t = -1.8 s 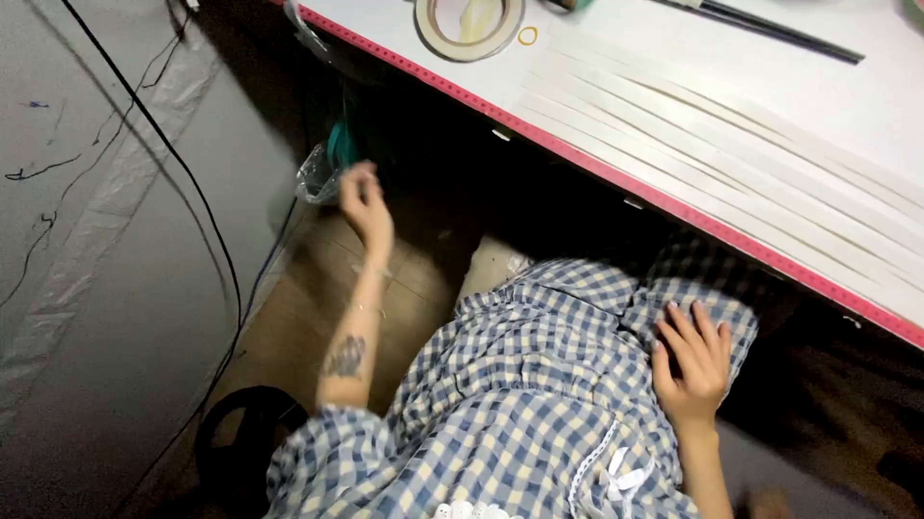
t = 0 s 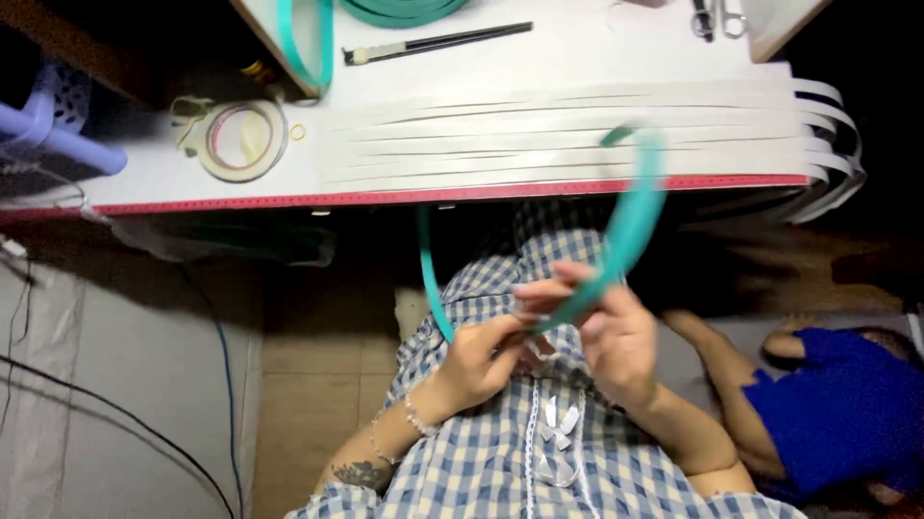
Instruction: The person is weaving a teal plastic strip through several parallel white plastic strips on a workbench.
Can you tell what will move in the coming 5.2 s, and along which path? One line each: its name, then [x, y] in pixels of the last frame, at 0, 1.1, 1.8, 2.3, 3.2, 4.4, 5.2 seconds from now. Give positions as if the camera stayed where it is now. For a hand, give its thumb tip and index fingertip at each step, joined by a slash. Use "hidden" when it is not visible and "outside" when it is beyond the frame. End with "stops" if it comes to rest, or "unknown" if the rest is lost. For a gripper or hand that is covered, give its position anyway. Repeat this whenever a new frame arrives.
teal plastic strip: [531, 332] [649, 313] [541, 323] [523, 322] [513, 323] [570, 311] [570, 318]
left hand: [527, 341]/[536, 329] [477, 283]/[474, 271] [430, 158]/[380, 93] [422, 157]/[370, 98] [368, 196]/[366, 182] [598, 178]/[605, 154] [600, 181]/[607, 158]
right hand: [596, 327]/[561, 272] [911, 279]/[883, 299] [639, 271]/[617, 259] [602, 279]/[583, 265] [568, 289]/[552, 266] [657, 249]/[633, 255] [628, 225]/[608, 233]

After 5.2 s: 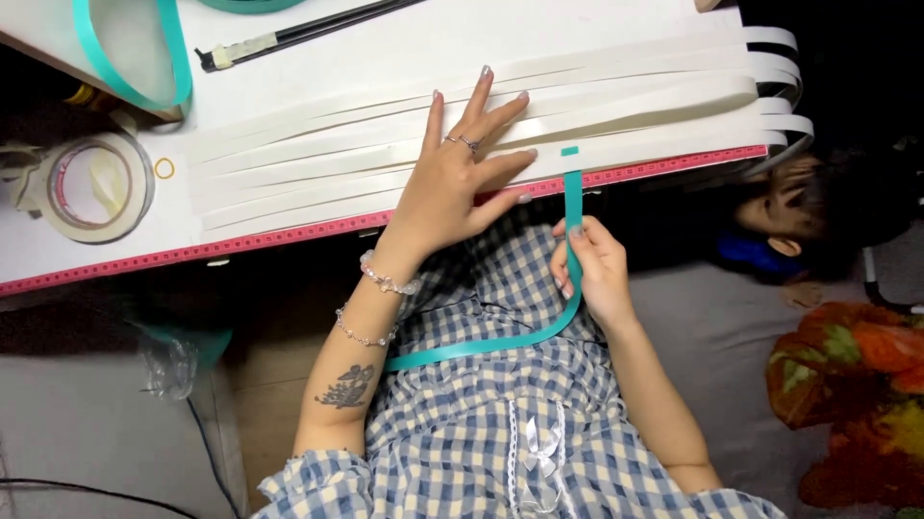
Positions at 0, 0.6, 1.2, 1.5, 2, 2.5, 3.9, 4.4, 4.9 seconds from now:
teal plastic strip: [523, 340] [512, 339] [506, 334] [509, 330] [544, 347] [545, 346] [548, 335] stops
left hand: [533, 191]/[538, 163] [522, 168]/[522, 165] [501, 151]/[509, 149] [528, 148]/[523, 165] [546, 141]/[538, 147] [535, 143]/[544, 132] [552, 143]/[543, 138] [552, 136]/[551, 133] [555, 128]/[568, 116]
right hand: [573, 228]/[554, 238] [572, 227]/[552, 241] [570, 229]/[550, 232] [572, 231]/[548, 239] [574, 227]/[547, 222] [589, 214]/[564, 211] [575, 207]/[561, 235] [571, 204]/[556, 233] [566, 206]/[555, 235]

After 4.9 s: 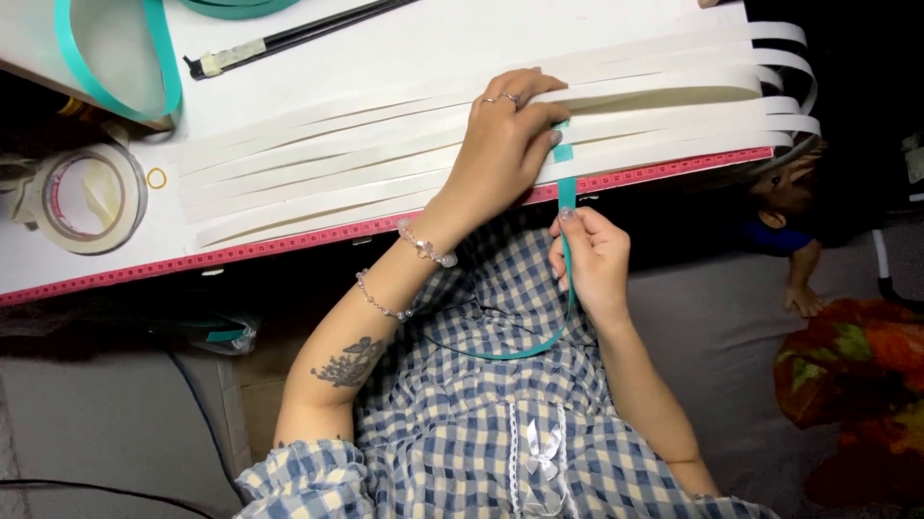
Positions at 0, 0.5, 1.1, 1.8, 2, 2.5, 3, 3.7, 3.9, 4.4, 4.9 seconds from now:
teal plastic strip: [546, 346] [545, 345] [548, 342] [551, 326] [552, 326] [556, 322] [554, 326] [553, 321] stops
left hand: [552, 131]/[565, 118] [554, 132]/[560, 121] [556, 133]/[562, 116] [557, 137]/[529, 99] [558, 137]/[527, 91] [524, 103]/[524, 101] [528, 130]/[525, 95] [528, 99]/[516, 83] [525, 98]/[522, 97] [519, 90]/[512, 85] [509, 113]/[523, 86]
right hand: [564, 210]/[553, 240] [565, 207]/[552, 237] [564, 206]/[551, 235] [562, 199]/[549, 227] [562, 200]/[550, 229] [561, 199]/[548, 229] [559, 199]/[547, 229] [557, 199]/[546, 231] [555, 200]/[544, 230] [548, 199]/[536, 229] [547, 198]/[534, 227]

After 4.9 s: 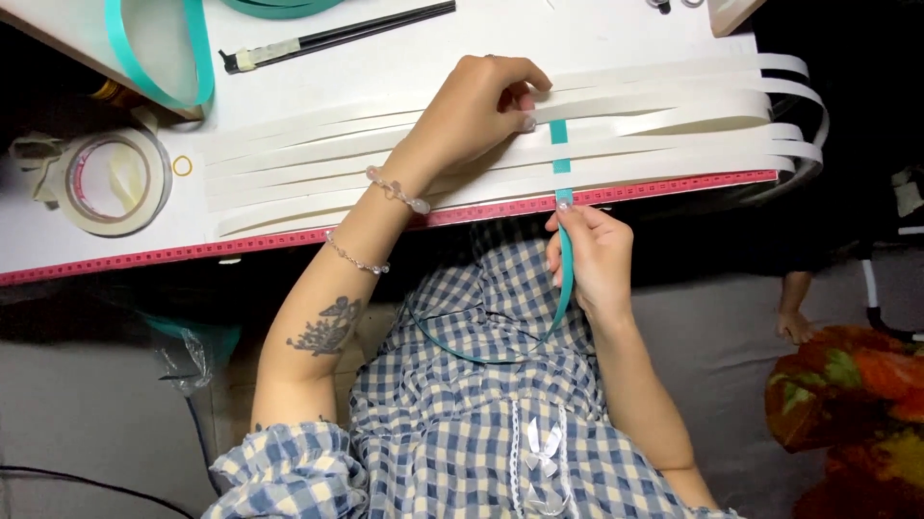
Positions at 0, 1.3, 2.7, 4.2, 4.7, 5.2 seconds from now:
teal plastic strip: [557, 320] [534, 285] [605, 274] [591, 278] [591, 279] [587, 266]
left hand: [530, 121]/[545, 97] [549, 111]/[547, 87] [552, 54]/[558, 40] [499, 63]/[498, 75] [518, 81]/[533, 62] [513, 82]/[533, 58]
right hand: [562, 204]/[548, 232] [561, 192]/[543, 227] [561, 103]/[571, 63] [546, 93]/[551, 87] [546, 86]/[541, 74] [557, 107]/[536, 98]

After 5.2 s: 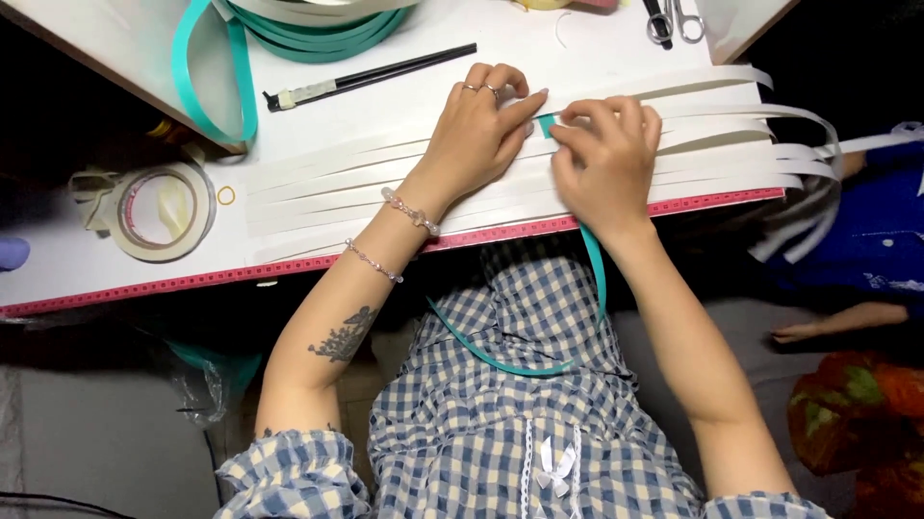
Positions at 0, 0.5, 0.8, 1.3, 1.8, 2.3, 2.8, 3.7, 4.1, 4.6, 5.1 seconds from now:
teal plastic strip: [601, 288] [589, 270] [575, 257] [566, 247] [529, 250] [519, 243] [523, 239] stops
left hand: [528, 119]/[547, 98] [529, 122]/[543, 104] [527, 118]/[537, 85] [553, 158]/[542, 96] [509, 217]/[462, 132] [338, 214]/[291, 156] [238, 238]/[233, 222] [271, 224]/[263, 230] [260, 228]/[263, 232] [254, 233]/[262, 235] [263, 230]/[268, 230]
right hand: [570, 142]/[550, 133] [609, 200]/[599, 192] [575, 271]/[579, 253] [563, 259]/[562, 232] [525, 246]/[545, 250] [517, 244]/[532, 250] [518, 242]/[531, 241] stops

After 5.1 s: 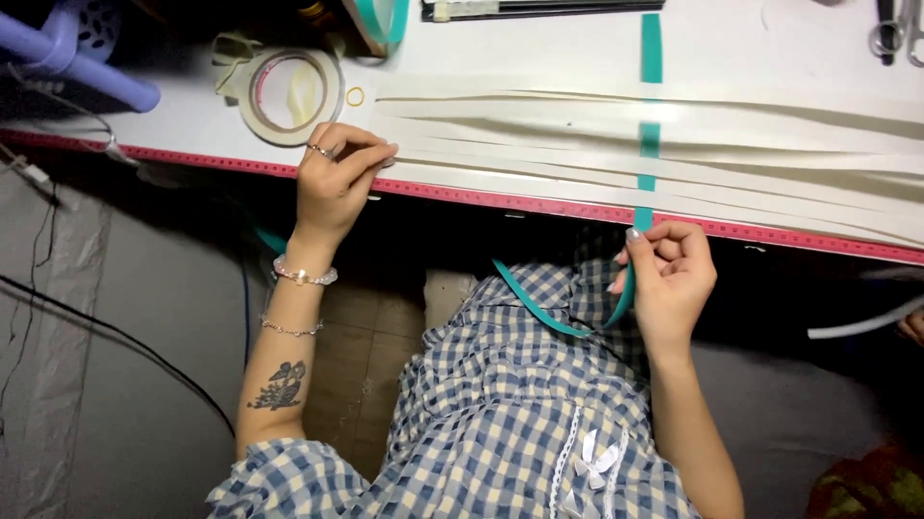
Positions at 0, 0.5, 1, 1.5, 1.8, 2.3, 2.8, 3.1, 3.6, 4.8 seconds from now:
teal plastic strip: [642, 225] [643, 223] [645, 227] [658, 226] [672, 231] [678, 236] [667, 205] stops
set of white plastic strips: [657, 150] [657, 150] [657, 150] [657, 150] [657, 150] [657, 150] [707, 169] [667, 165] [716, 150] [716, 150]
left hand: [388, 149]/[394, 150] [396, 174]/[395, 153] [508, 178]/[483, 94] [511, 181]/[490, 100] [590, 183]/[551, 85] [609, 168]/[583, 84] [623, 168]/[594, 81] [617, 173]/[672, 148] [645, 202]/[679, 136] unknown
right hand: [633, 232]/[647, 233] [634, 231]/[648, 233] [634, 238]/[651, 240] [635, 237]/[646, 238] [643, 240]/[651, 243] [649, 249]/[655, 251] outside outside [920, 264]/[915, 253] [839, 223]/[867, 194]

